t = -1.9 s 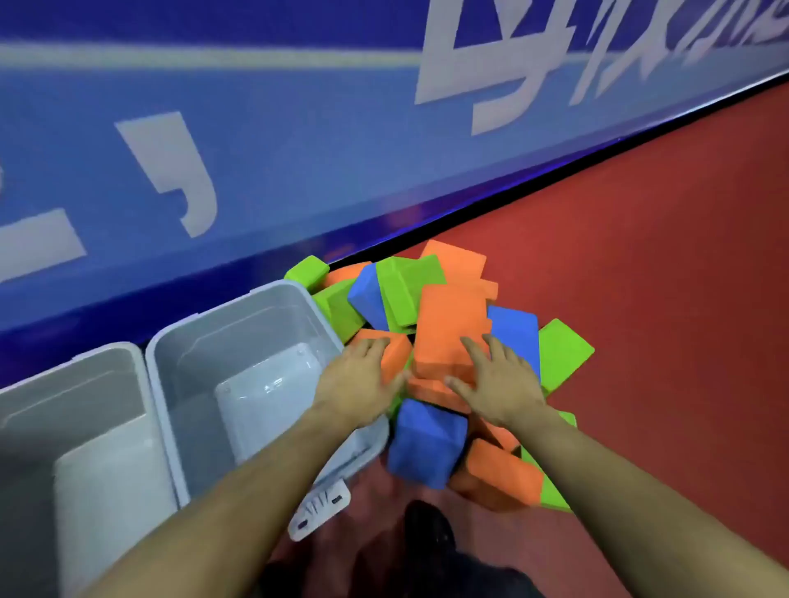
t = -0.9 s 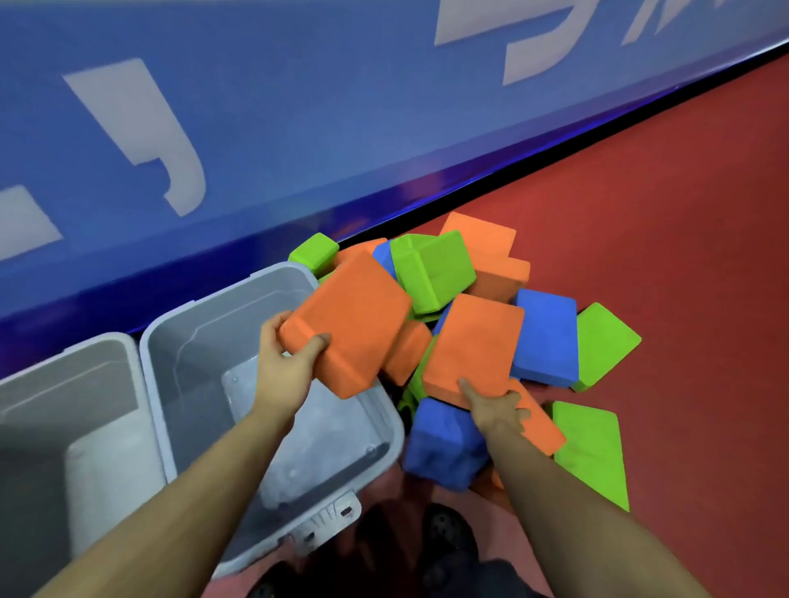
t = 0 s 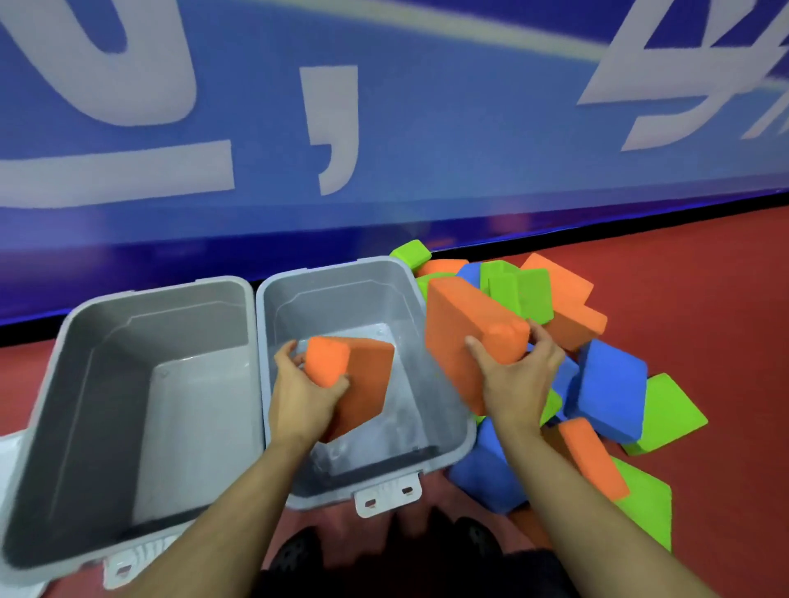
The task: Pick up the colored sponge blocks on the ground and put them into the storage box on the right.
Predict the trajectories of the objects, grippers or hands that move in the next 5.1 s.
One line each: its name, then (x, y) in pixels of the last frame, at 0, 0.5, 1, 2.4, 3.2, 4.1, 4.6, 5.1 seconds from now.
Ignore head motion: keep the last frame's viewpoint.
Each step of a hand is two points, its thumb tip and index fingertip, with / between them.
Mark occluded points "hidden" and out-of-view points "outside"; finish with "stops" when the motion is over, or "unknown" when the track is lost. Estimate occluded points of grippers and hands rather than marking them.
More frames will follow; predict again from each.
orange sponge block: (351, 385) (322, 411) (328, 398) (328, 429) stops
orange sponge block: (472, 339) (380, 361) (375, 428) (384, 437) stops
blue sponge block: (488, 470) (488, 470) (488, 470) (517, 467) (542, 442) (300, 346) (331, 349) (324, 367)
orange sponge block: (590, 515) (590, 515) (590, 515) (578, 520) (605, 463) (389, 344) (392, 356) (385, 400)
left hand: (349, 379)/(297, 342) (331, 406)/(299, 376) (341, 427)/(314, 408) (524, 488)/(533, 434) (556, 476)/(548, 419) (292, 341)/(267, 362) (316, 358)/(303, 360) (314, 377)/(293, 376)
right hand: (468, 340)/(528, 326) (373, 369)/(407, 331) (384, 432)/(391, 387) (554, 522)/(562, 465) (586, 471)/(618, 442) (382, 379)/(418, 341) (379, 365)/(412, 345) (371, 404)/(372, 371)

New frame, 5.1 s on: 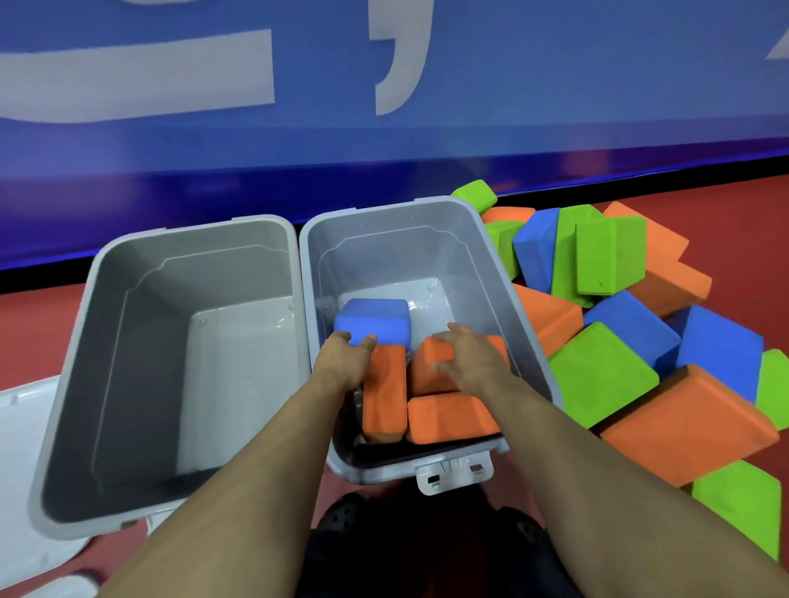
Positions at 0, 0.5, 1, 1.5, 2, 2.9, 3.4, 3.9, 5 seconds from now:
orange sponge block: (688, 425) (688, 425) (696, 434) (686, 428) (667, 444) (589, 447) (597, 449) (604, 451) (331, 242)
green sponge block: (740, 506) (740, 506) (740, 506) (740, 506) (740, 506) (747, 507) (741, 489) (735, 471) (487, 295)
left hand: (371, 333)/(344, 331) (424, 325)/(395, 309) (609, 355)/(571, 324) (619, 381)/(586, 350) (655, 417)/(625, 368) (619, 462)/(603, 397) unknown
right hand: (436, 368)/(436, 329) (457, 361)/(470, 321) (667, 414)/(703, 374) (678, 439)/(739, 403) (668, 449)/(703, 429) (694, 506)/(766, 510) unknown

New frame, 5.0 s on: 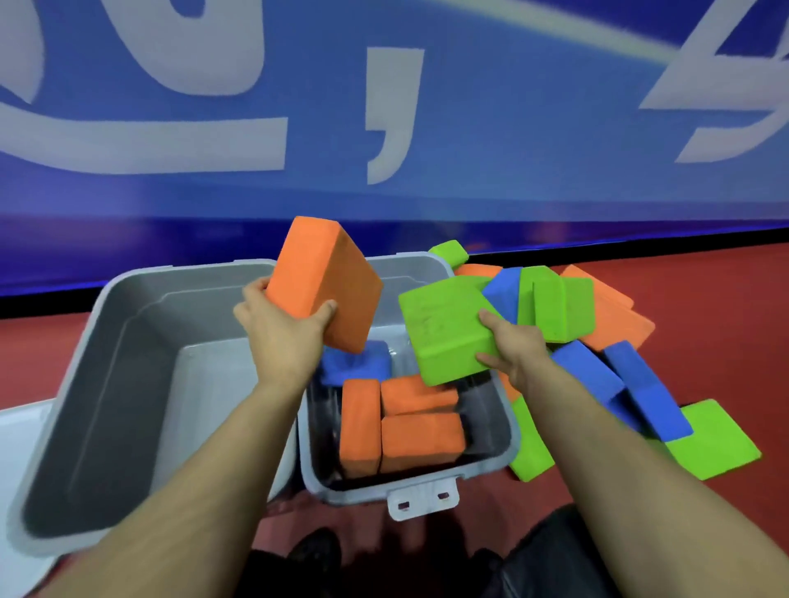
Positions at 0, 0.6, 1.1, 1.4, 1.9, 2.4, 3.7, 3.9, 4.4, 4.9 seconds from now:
orange sponge block: (324, 284) (362, 296) (403, 312) (407, 310) (352, 309) (358, 308) (344, 320) stops
green sponge block: (449, 329) (397, 336) (397, 336) (397, 336) (383, 329) (399, 340) stops
green sponge block: (530, 444) (530, 444) (530, 444) (530, 444) (530, 444) (530, 444) (542, 432) (536, 456) (545, 455) (516, 455)
orange sponge block: (510, 360) (510, 360) (510, 360) (510, 360) (510, 360) (510, 360) (510, 360) (510, 360) (510, 360) (487, 364)
left hand: (333, 303)/(274, 279) (356, 315)/(323, 269) (377, 329)/(385, 277) (334, 321)/(326, 276) (334, 310)/(316, 291) (385, 303)/(363, 281) (572, 421)/(555, 374) (562, 437)/(551, 373) (560, 444)/(551, 391) (539, 431)/(522, 389)
right hand: (477, 313)/(484, 325) (424, 310)/(425, 312) (400, 275)/(408, 296) (412, 286)/(428, 296) (370, 307)/(390, 306) (479, 359)/(492, 329) (559, 417)/(574, 389) (570, 433)/(565, 391) (532, 374)/(537, 377) (494, 376)/(508, 391)

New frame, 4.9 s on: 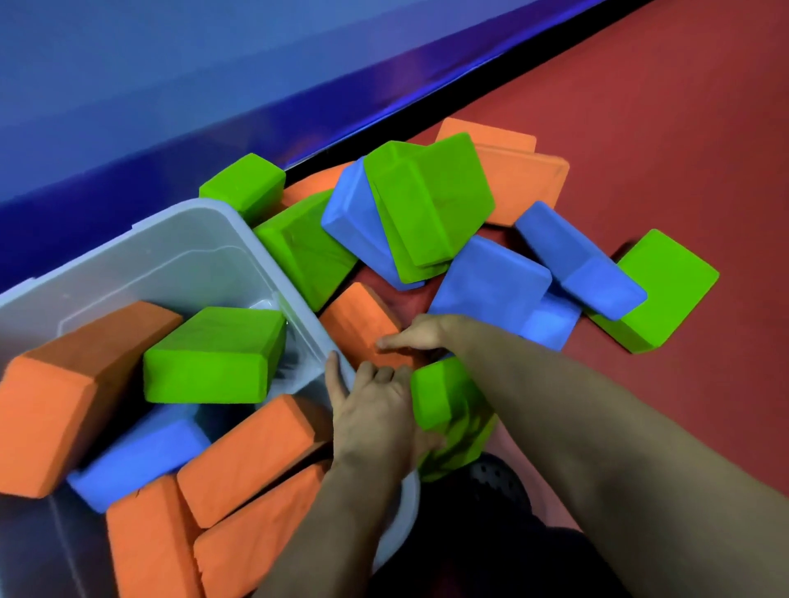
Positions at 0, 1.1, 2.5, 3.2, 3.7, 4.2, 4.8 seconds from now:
green sponge block: (451, 413) (494, 574) outside (157, 597) (184, 575) (179, 555) (179, 555)
orange sponge block: (366, 327) (325, 209) (135, 339) (143, 336) stops
left hand: (448, 429)/(409, 364) outside/(418, 460) outside outside/(27, 591) outside/(97, 495) (413, 396)/(364, 336) (407, 303)/(371, 295)
right hand: (378, 342)/(411, 343) (408, 170)/(449, 195) (155, 346)/(144, 383) (135, 563)/(225, 498) (214, 509)/(316, 427) (459, 325)/(501, 275) (408, 234)/(467, 188)

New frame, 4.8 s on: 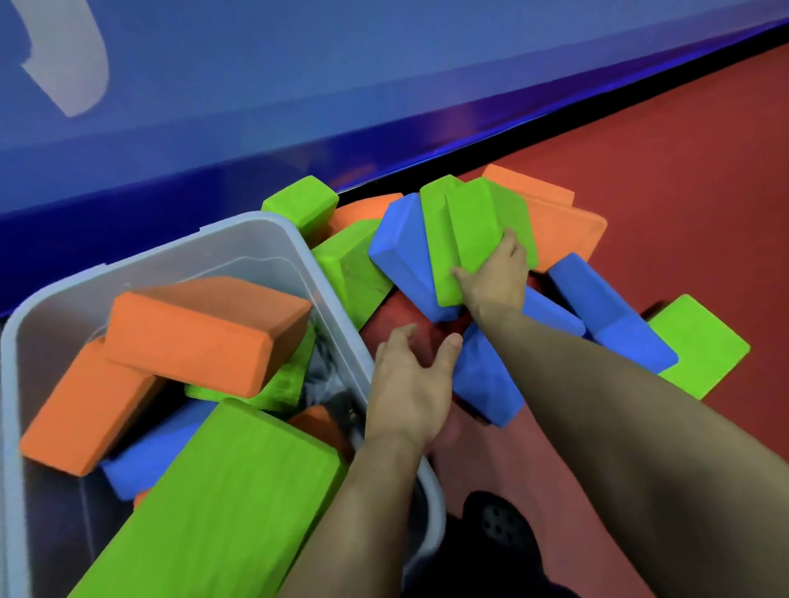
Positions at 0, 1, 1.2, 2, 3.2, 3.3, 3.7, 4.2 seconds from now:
green sponge block: (491, 228) (414, 314) (418, 327) outside (18, 295) stops
blue sponge block: (496, 367) (506, 354) (508, 356) (394, 283) (194, 297) (193, 295) (200, 292) (200, 292)
left hand: (453, 336)/(414, 323) (451, 292)/(396, 302) (447, 308)/(418, 319) outside outside outside (104, 384)/(104, 328) (619, 359)/(552, 327)
right hand: (450, 269)/(511, 234) (508, 344)/(552, 290) (505, 339)/(551, 314) (423, 278)/(461, 312) (199, 302)/(246, 340) (204, 300)/(265, 332) (292, 365)/(361, 285) (608, 423)/(643, 365)

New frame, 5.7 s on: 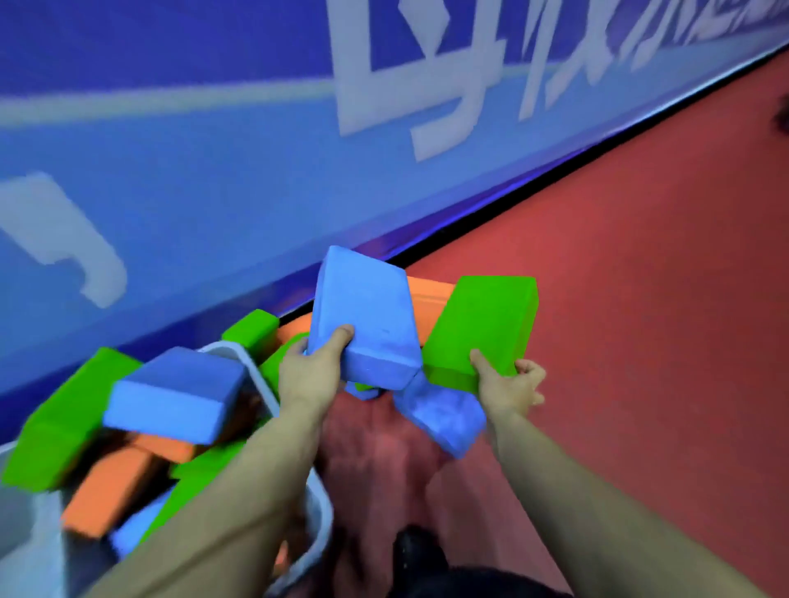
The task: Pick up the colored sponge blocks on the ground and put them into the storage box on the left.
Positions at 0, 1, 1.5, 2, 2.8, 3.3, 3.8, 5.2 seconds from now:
blue sponge block: (365, 317) outside outside outside outside stops
green sponge block: (483, 330) outside outside outside outside stops
blue sponge block: (326, 356) (326, 356) (326, 356) (326, 356) (326, 356) (326, 356) (333, 352) outside
green sponge block: (360, 340) (360, 340) (360, 340) (360, 340) (360, 340) (360, 340) (370, 339) outside
left hand: (349, 326)/(335, 341) outside outside outside (149, 526)/(143, 469) (331, 369)/(306, 355) (335, 356)/(311, 357) outside
right hand: (470, 356)/(511, 365) outside outside outside (221, 506)/(254, 424) (366, 395)/(374, 351) (352, 393)/(363, 354) outside

